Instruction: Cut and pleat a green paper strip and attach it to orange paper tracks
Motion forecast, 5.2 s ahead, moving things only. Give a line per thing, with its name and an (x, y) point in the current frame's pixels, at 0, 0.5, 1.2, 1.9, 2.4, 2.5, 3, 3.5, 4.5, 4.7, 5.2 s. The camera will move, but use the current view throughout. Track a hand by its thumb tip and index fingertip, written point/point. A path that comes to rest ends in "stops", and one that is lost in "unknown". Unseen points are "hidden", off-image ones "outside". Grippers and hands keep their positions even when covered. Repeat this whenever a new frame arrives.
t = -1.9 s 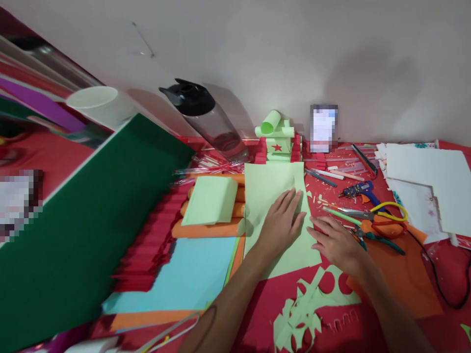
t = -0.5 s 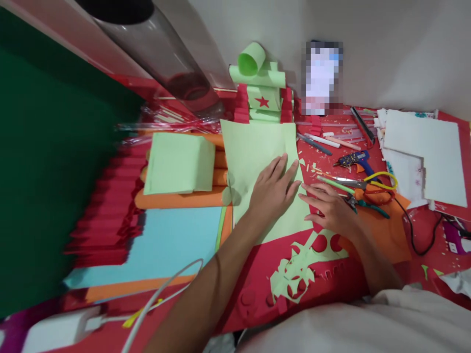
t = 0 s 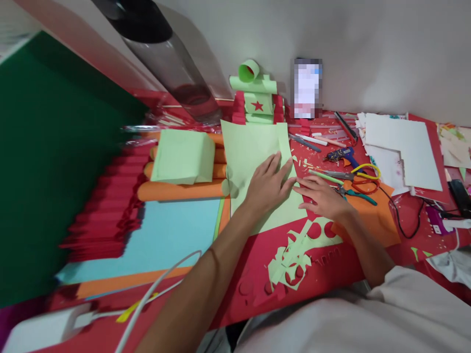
left hand: (295, 178)/(292, 160) (294, 178)/(293, 161) (293, 181)/(294, 164) (295, 186)/(290, 164) (295, 186)/(295, 168) (295, 186)/(295, 168) (295, 186)/(297, 172) (301, 201)/(298, 172) unknown
right hand: (299, 207)/(289, 189) (299, 208)/(289, 190) (298, 208)/(290, 191) (304, 209)/(298, 204) (304, 208)/(297, 202) (304, 208)/(296, 201) (303, 208)/(297, 204) (322, 181)/(314, 174) (319, 179)/(318, 178) (315, 180)/(317, 180) (324, 180)/(325, 170)

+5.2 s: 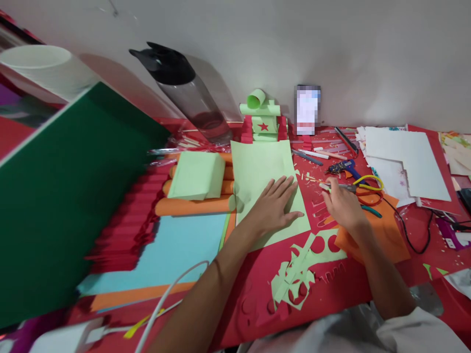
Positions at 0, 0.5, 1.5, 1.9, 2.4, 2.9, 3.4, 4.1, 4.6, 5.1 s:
light green pen: (333, 189) (336, 188) (326, 194) (319, 208) hidden hidden hidden (338, 213) (313, 214) (315, 218)
right hand: (326, 192)/(327, 182) (330, 193)/(334, 181) (318, 198)/(309, 187) (316, 209)/(301, 197) (315, 217)/(298, 206) (316, 218)/(297, 205) (315, 217)/(297, 205) (333, 208)/(322, 211) (305, 225)/(303, 227) (308, 228)/(307, 229)

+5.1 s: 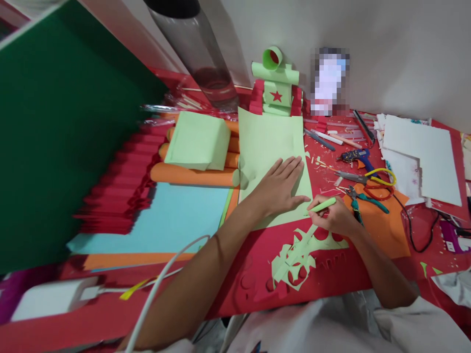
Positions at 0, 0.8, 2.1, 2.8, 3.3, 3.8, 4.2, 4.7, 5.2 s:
light green pen: (322, 206) (322, 207) (323, 204) (353, 195) (341, 188) (337, 183) (335, 186) (349, 186) (344, 183)
left hand: (311, 200)/(306, 163) (311, 200)/(306, 162) (311, 200)/(306, 162) (311, 200)/(307, 163) (311, 200)/(312, 169) (305, 185)/(314, 175) (306, 188)/(316, 181) (311, 186)/(315, 185) (313, 183)/(310, 180)
right hand: (313, 215)/(313, 216) (313, 216)/(312, 217) (311, 212)/(310, 212) (337, 189)/(329, 182) (337, 188)/(329, 182) (338, 188)/(324, 177) (332, 187)/(323, 184) (338, 181)/(331, 172) (338, 180)/(331, 179)

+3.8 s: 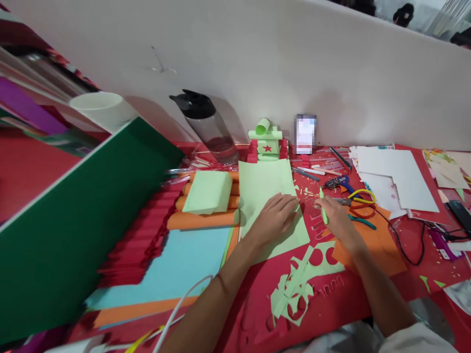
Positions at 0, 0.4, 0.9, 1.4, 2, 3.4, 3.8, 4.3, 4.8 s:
light green pen: (323, 207) (321, 210) (329, 208) (325, 206) (323, 210) (324, 213) (323, 216) (331, 201) (317, 191)
left hand: (295, 213)/(302, 203) (297, 216)/(304, 208) (299, 213)/(302, 211) (299, 211)/(298, 209) (305, 221)/(299, 220) (304, 223)/(301, 223) (303, 220)/(298, 226) (312, 230)/(315, 232) (315, 241)/(311, 240)
right hand: (326, 211)/(311, 204) (319, 212)/(311, 210) (319, 205)/(314, 199) (319, 204)/(315, 204) (317, 212)/(311, 211) (317, 216)/(311, 213) (315, 219)/(310, 216) (324, 205)/(322, 206) (316, 202)/(316, 188)

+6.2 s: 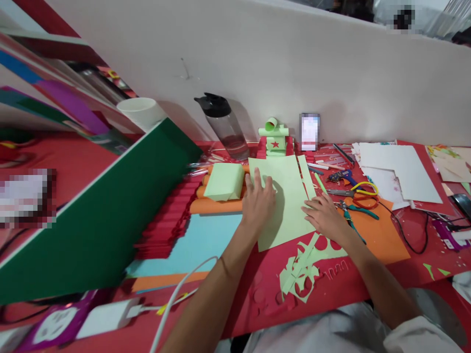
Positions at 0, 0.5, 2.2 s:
large light green paper sheet: (280, 201) (286, 198) (241, 141)
light green paper strip: (307, 180) (315, 188) (315, 188)
left hand: (273, 190)/(273, 180) (265, 190)/(273, 174) (281, 185)/(289, 206)
right hand: (306, 217)/(300, 211) (305, 217)/(299, 207) (342, 185)/(338, 183)

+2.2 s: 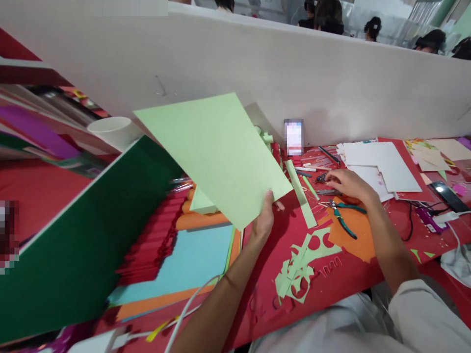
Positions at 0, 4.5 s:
large light green paper sheet: (222, 152) (192, 151)
scissors with yellow and orange handles: (340, 192) (293, 209)
left hand: (268, 191)/(279, 210) (262, 184)/(279, 197)
right hand: (329, 184)/(325, 183) (283, 216)/(281, 210)

